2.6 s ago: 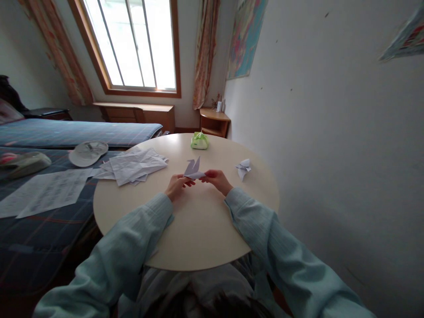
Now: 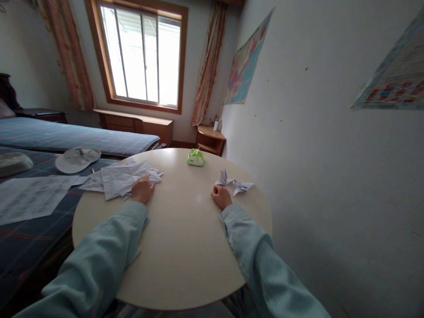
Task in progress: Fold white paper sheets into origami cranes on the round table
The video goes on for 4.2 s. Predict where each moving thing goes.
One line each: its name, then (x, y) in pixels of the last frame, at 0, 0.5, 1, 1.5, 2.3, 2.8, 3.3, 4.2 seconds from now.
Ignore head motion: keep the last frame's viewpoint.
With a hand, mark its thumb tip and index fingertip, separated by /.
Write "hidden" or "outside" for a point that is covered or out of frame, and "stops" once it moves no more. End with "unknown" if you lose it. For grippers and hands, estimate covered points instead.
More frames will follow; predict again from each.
white paper sheet: (124, 178) (124, 178) (124, 178) (122, 178) (169, 167) (192, 203) (189, 201) (193, 207)
left hand: (154, 183)/(150, 175) (155, 182)/(151, 174) (160, 185)/(161, 183) (164, 188)/(159, 178) (178, 190)/(187, 183) (195, 213)/(204, 215) (191, 196)/(187, 186) (190, 202)/(192, 192)
right hand: (214, 193)/(214, 195) (214, 193)/(213, 195) (213, 193)/(214, 195) (213, 193)/(213, 195) (210, 189)/(213, 193) (207, 193)/(207, 187) (197, 198)/(197, 190) (202, 194)/(206, 184)

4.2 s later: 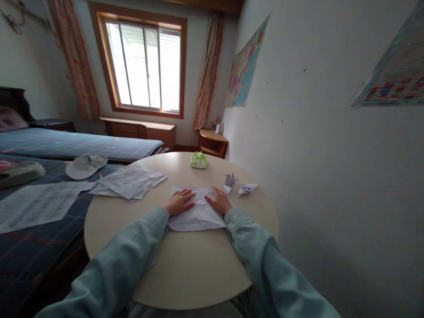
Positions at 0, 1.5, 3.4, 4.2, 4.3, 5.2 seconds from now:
white paper sheet: (197, 208) (195, 203) (195, 199) (200, 202) stops
left hand: (195, 204)/(196, 194) (190, 199)/(187, 189) (175, 191)/(177, 192) (201, 209)/(203, 199) (202, 209)/(203, 200) (199, 204)/(198, 197)
right hand: (206, 196)/(210, 186) (208, 199)/(208, 193) (216, 187)/(213, 192) (212, 197)/(214, 188) (211, 197)/(213, 189) (208, 199)/(208, 188)

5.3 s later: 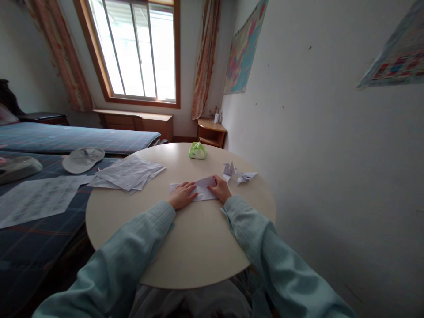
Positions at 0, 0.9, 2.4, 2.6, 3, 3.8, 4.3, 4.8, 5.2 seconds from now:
white paper sheet: (199, 189) (197, 190) (196, 190) (196, 190) (196, 190) (197, 194) (197, 195) (197, 195) (190, 185)
right hand: (208, 187)/(208, 179) (203, 194)/(198, 191) (203, 195)/(199, 195) (202, 195)/(199, 195) (201, 195)/(198, 195) (202, 189)/(201, 190) (200, 195)/(200, 190) (201, 193)/(198, 188) (202, 190)/(200, 187)

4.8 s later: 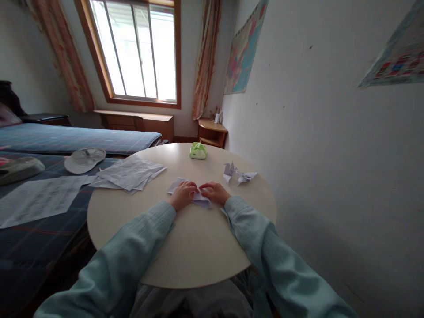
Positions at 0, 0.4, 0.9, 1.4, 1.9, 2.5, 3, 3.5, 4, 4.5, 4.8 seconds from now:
white paper sheet: (197, 195) (190, 185) stops
left hand: (193, 192)/(200, 193) (203, 201)/(207, 194) (207, 200)/(206, 195) (207, 200)/(205, 194) (212, 203)/(207, 193) (208, 198)/(206, 194) (207, 199)/(208, 196) (210, 203)/(211, 199) (213, 208)/(211, 199) (214, 213)/(216, 199) (213, 211)/(215, 201)
right hand: (202, 194)/(199, 189) (202, 190)/(201, 187) (205, 189)/(201, 187) stops

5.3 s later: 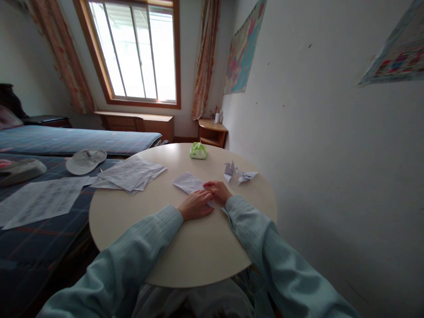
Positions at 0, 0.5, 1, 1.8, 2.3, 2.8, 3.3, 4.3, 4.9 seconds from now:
white paper sheet: (191, 185) (191, 184) (191, 181) (197, 189) (202, 191) (204, 191) (202, 188) (199, 191) (200, 192)
left hand: (212, 209)/(213, 202) (208, 198)/(217, 194) (194, 188)/(200, 183) (184, 182)/(178, 176) (192, 191)/(200, 186) (202, 196)/(201, 192) (198, 192)/(196, 187) stops
right hand: (207, 187)/(202, 187) (206, 188)/(202, 187) (213, 183)/(207, 180) (213, 183)/(214, 178) (213, 186)/(213, 181) (208, 189)/(214, 177) (210, 188)/(208, 182) (207, 191)/(202, 192) (208, 190)/(203, 190)

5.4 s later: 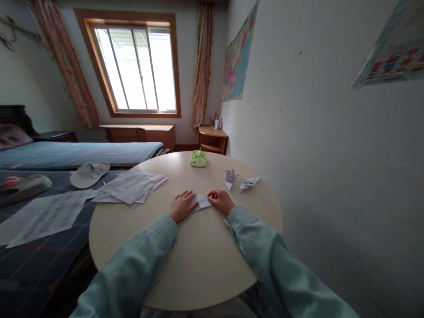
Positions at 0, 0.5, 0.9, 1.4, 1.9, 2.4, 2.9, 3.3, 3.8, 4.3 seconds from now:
white paper sheet: (202, 201) (203, 201) (202, 201) (203, 201) (203, 202) (203, 193) (201, 190) (198, 195) (195, 195) (194, 198)
left hand: (199, 203)/(197, 194) (198, 202)/(197, 194) (202, 211)/(198, 194) (201, 209)/(201, 197) (197, 206)/(204, 198) (194, 196)/(198, 192) (195, 190)/(198, 188) (191, 190)/(194, 191) (187, 188)/(190, 190) (187, 188)/(189, 191)
right hand: (210, 199)/(207, 198) (211, 197)/(209, 197) (211, 198)/(210, 198) (212, 198)/(210, 198) (209, 200)/(207, 199) (205, 194)/(211, 183) (202, 191)/(199, 190) stops

